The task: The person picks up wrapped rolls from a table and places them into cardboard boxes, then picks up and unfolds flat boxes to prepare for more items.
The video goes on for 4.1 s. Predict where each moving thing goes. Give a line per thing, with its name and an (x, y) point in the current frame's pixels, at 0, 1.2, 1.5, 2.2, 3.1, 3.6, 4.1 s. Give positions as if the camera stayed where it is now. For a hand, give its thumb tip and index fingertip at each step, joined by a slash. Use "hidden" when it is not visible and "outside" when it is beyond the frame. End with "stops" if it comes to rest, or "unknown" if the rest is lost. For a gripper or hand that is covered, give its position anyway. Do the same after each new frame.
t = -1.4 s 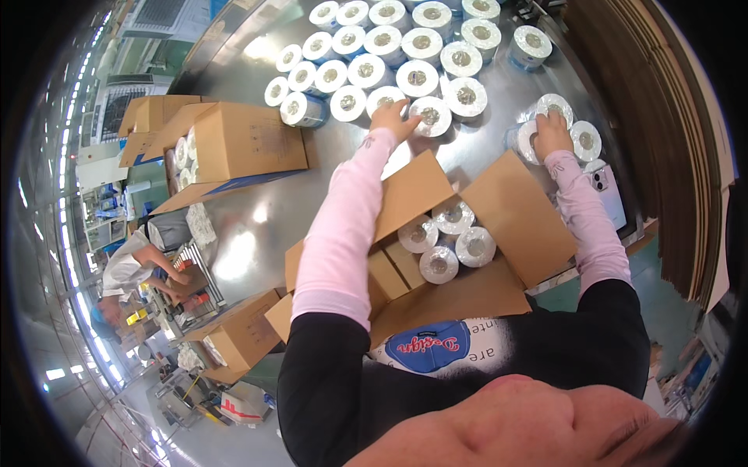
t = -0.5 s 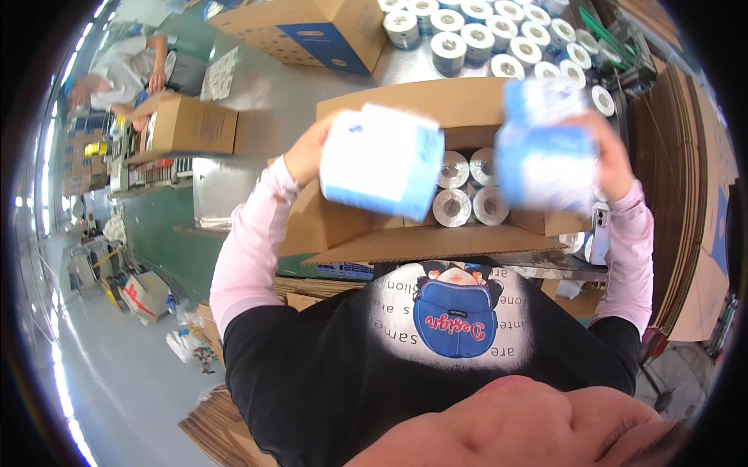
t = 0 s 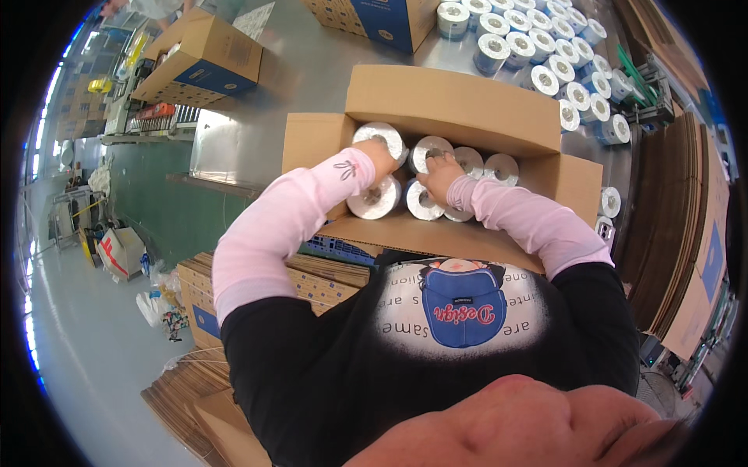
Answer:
pair of wrapped paper rolls: (376, 172) hidden hidden (403, 170) hidden hidden hidden
pair of wrapped paper rolls: hidden (507, 68) (490, 71) (434, 93) (369, 170) stops
pair of wrapped paper rolls: hidden (553, 115) (537, 149) (620, 123) (413, 175) stops
pair of wrapped paper rolls: hidden hidden hidden hidden (466, 47) (466, 47) (490, 76)
pair of wrapped paper rolls: hidden hidden hidden hidden (591, 95) (591, 95) (595, 111)
left hand: (373, 182)/(386, 173) (523, 79)/(511, 63) (498, 80)/(498, 72) (430, 81)/(438, 68) (448, 52)/(440, 31) (481, 57)/(487, 58) (499, 89)/(502, 74)
right hand: (430, 192)/(424, 178) (554, 114)/(550, 107) (538, 158)/(539, 148) (608, 140)/(598, 121) (531, 141)/(537, 118) (589, 112)/(571, 97) (591, 127)/(580, 120)

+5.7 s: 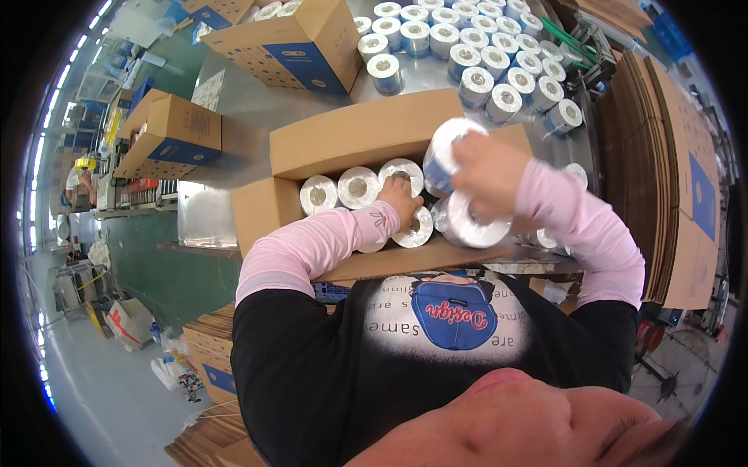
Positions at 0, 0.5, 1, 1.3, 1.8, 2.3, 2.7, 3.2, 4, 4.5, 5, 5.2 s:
pair of wrapped paper rolls: (465, 184) (448, 187) (448, 187) (448, 187) (448, 187) (448, 187) (448, 187) (448, 187) (448, 187) (448, 187) hidden hidden
pair of wrapped paper rolls: hidden hidden (463, 75) (461, 80) (464, 63) (294, 200) (306, 205) stops
pair of wrapped paper rolls: hidden hidden (514, 92) (513, 99) (512, 180) (383, 180) (362, 196) stops
pair of wrapped paper rolls: hidden hidden hidden hidden hidden hidden (380, 60) (380, 60) (386, 83) (417, 83) (400, 176) (411, 207)
pair of wrapped paper rolls: hidden hidden hidden hidden hidden hidden hidden (519, 89) (496, 142) (539, 163) (450, 158) (465, 187)
left hand: (411, 218)/(412, 205) (385, 137)/(390, 117) (477, 83)/(465, 64) (476, 88)/(461, 76) (441, 65)/(433, 58) (289, 213)/(298, 198) (306, 153)/(312, 136) (379, 72)/(360, 64) (391, 90)/(382, 83) (379, 94)/(396, 84) (393, 195)/(405, 174) (382, 211)/(398, 183)
right hand: (481, 199)/(473, 187) (489, 171)/(494, 147) (518, 105)/(518, 86) (505, 101)/(507, 92) (504, 174)/(510, 171) (393, 183)/(375, 162) (431, 129)/(426, 99) (528, 90)/(521, 72) (499, 150)/(500, 145) (530, 169)/(534, 173) (456, 176)/(448, 168) (467, 208)/(462, 195)

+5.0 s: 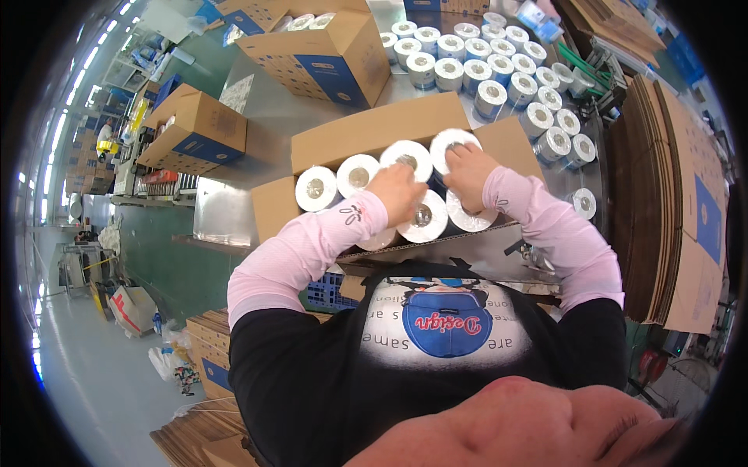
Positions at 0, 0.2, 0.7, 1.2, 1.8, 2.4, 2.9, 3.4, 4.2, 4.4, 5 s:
brown and blue cardboard box: (395, 193) (395, 193) (415, 205) (424, 185) (404, 210) (401, 210) (372, 214) (232, 119) stops
pair of wrapped paper rolls: (414, 190) (423, 220) (423, 220) hidden hidden hidden hidden hidden hidden hidden hidden
pair of wrapped paper rolls: (463, 179) (476, 208) (496, 217) hidden hidden hidden hidden hidden hidden hidden hidden
left hand: (407, 210)/(419, 191) (395, 224)/(411, 198) (295, 203)/(281, 192) (396, 206)/(381, 162) (362, 181)/(358, 172) (376, 205)/(365, 176) (366, 230)/(355, 190) (343, 163)/(339, 156) outside outside outside
right hand: (468, 195)/(460, 187) (477, 227)/(473, 213) (564, 177)/(553, 192) (480, 126)/(485, 121) (501, 203)/(501, 189) (526, 197)/(527, 172) (510, 209)/(525, 189) (312, 164)/(308, 154) (677, 255)/(692, 257) (666, 267)/(692, 275) (669, 259)/(680, 261)

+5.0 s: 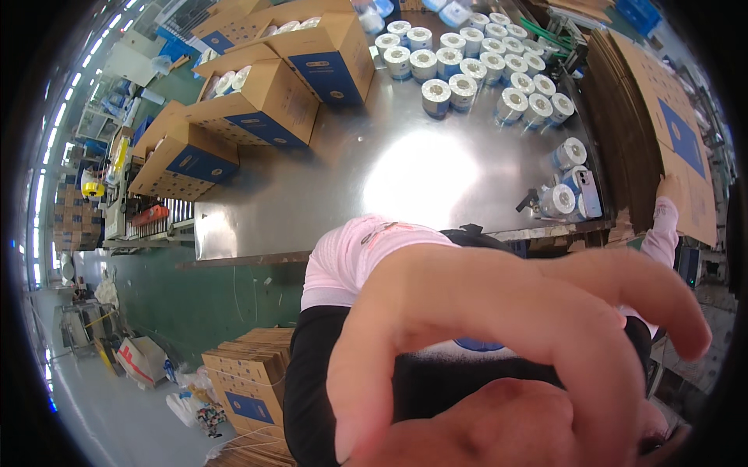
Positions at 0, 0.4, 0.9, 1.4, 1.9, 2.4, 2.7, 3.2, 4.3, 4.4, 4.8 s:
brown and blue cardboard box: (676, 131) (652, 93) (458, 44) (396, 181) (392, 152) (443, 136) (448, 133) (419, 156) (504, 149) (476, 145) (417, 173)
left hand: outside outside (298, 95)/(269, 70) (272, 126)/(239, 137) (267, 174)/(276, 117) (416, 190)/(389, 175) (407, 128)/(395, 117) (391, 98)/(377, 76) (394, 203)/(400, 206) (348, 199)/(354, 195) (416, 167)/(424, 158)
right hand: (661, 175)/(671, 175) (659, 163)/(665, 151) (657, 143)/(657, 126) (505, 160)/(461, 134) (539, 98)/(521, 99) (485, 126)/(492, 129) (486, 99)/(482, 103) (484, 72)/(482, 42) (596, 126)/(589, 120) (577, 133)/(566, 127) (480, 120)/(472, 114)

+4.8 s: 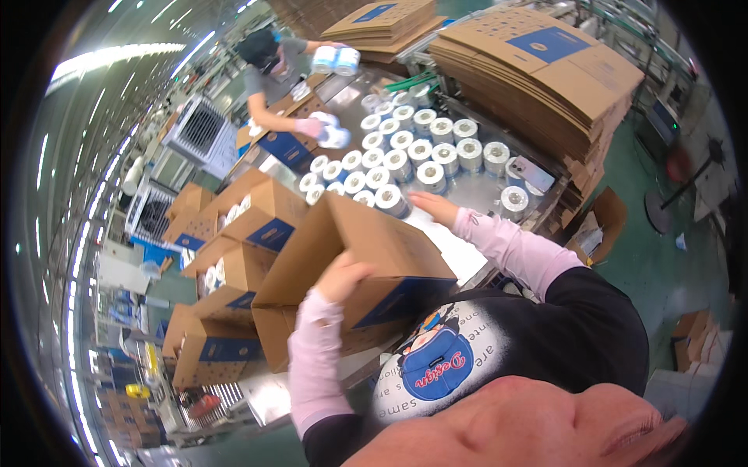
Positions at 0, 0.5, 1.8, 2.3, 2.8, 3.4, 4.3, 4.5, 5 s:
brown and blue cardboard box: (351, 274) (382, 264) (423, 262) (415, 221) stops
pair of wrapped paper rolls: hidden hidden (394, 186) (387, 189) (383, 184) (403, 248) (435, 263) stops
pair of wrapped paper rolls: hidden hidden (458, 162) (458, 162) (445, 173) (447, 203) (457, 238) stops
pair of wrapped paper rolls: hidden hidden (398, 168) (398, 168) (398, 168) (398, 168) (398, 168) (404, 173) (403, 193)
pair of wrapped paper rolls: hidden hidden hidden hidden (437, 108) (437, 108) (437, 108) (439, 114) (460, 165)
left hand: (371, 266)/(378, 256) (283, 295)/(267, 291) (363, 278)/(356, 277) (402, 206)/(391, 203) (373, 192)/(368, 198) (406, 263)/(398, 251) (412, 181)/(399, 175) (419, 170)/(402, 175) (409, 195)/(400, 195)
right hand: (408, 198)/(406, 195) (438, 202)/(423, 194) (428, 217)/(431, 212) (442, 154)/(435, 148) (444, 176)/(439, 171) (455, 187)/(439, 186) (472, 167)/(459, 150) (472, 164)/(461, 149) (472, 189)/(469, 182)

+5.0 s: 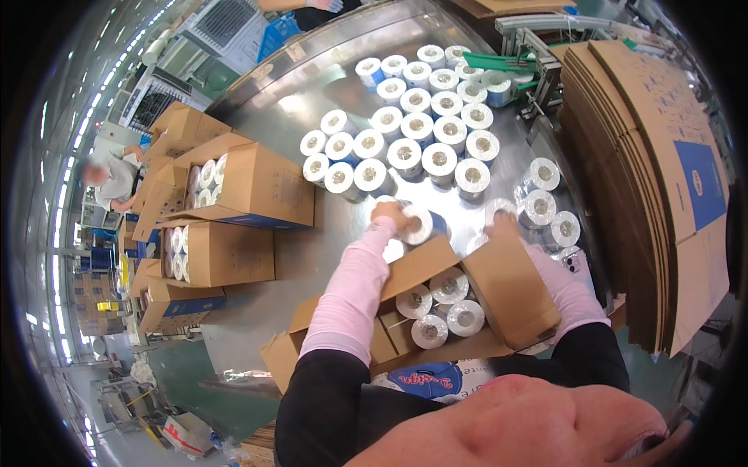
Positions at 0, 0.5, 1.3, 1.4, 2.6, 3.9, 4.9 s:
pair of wrapped paper rolls: (406, 221) (311, 340) (342, 352) (345, 350) hidden hidden hidden
pair of wrapped paper rolls: (493, 229) (444, 298) (377, 334) (377, 334) (377, 334) hidden hidden
pair of wrapped paper rolls: hidden hidden (368, 214) (368, 214) (394, 209) (323, 345) (323, 345)
pair of wrapped paper rolls: hidden hidden (533, 234) (533, 234) (494, 233) (360, 344) hidden
pair of wrapped paper rolls: hidden hidden hidden hidden hidden (356, 185) (397, 198)
pair of wrapped paper rolls: hidden hidden hidden hidden (457, 179) (457, 179) (483, 217)
left hand: (414, 222)/(402, 213) (305, 334)/(311, 308) (361, 343)/(367, 322) (359, 334)/(365, 315) (403, 210)/(389, 201) (324, 274)/(324, 263) (412, 203)/(399, 190)
right hand: (492, 233)/(493, 221) (453, 248)/(437, 243) (407, 315)/(388, 298) (419, 297)/(403, 273) (493, 245)/(498, 230) (422, 285)/(413, 261) (468, 231)/(471, 217)

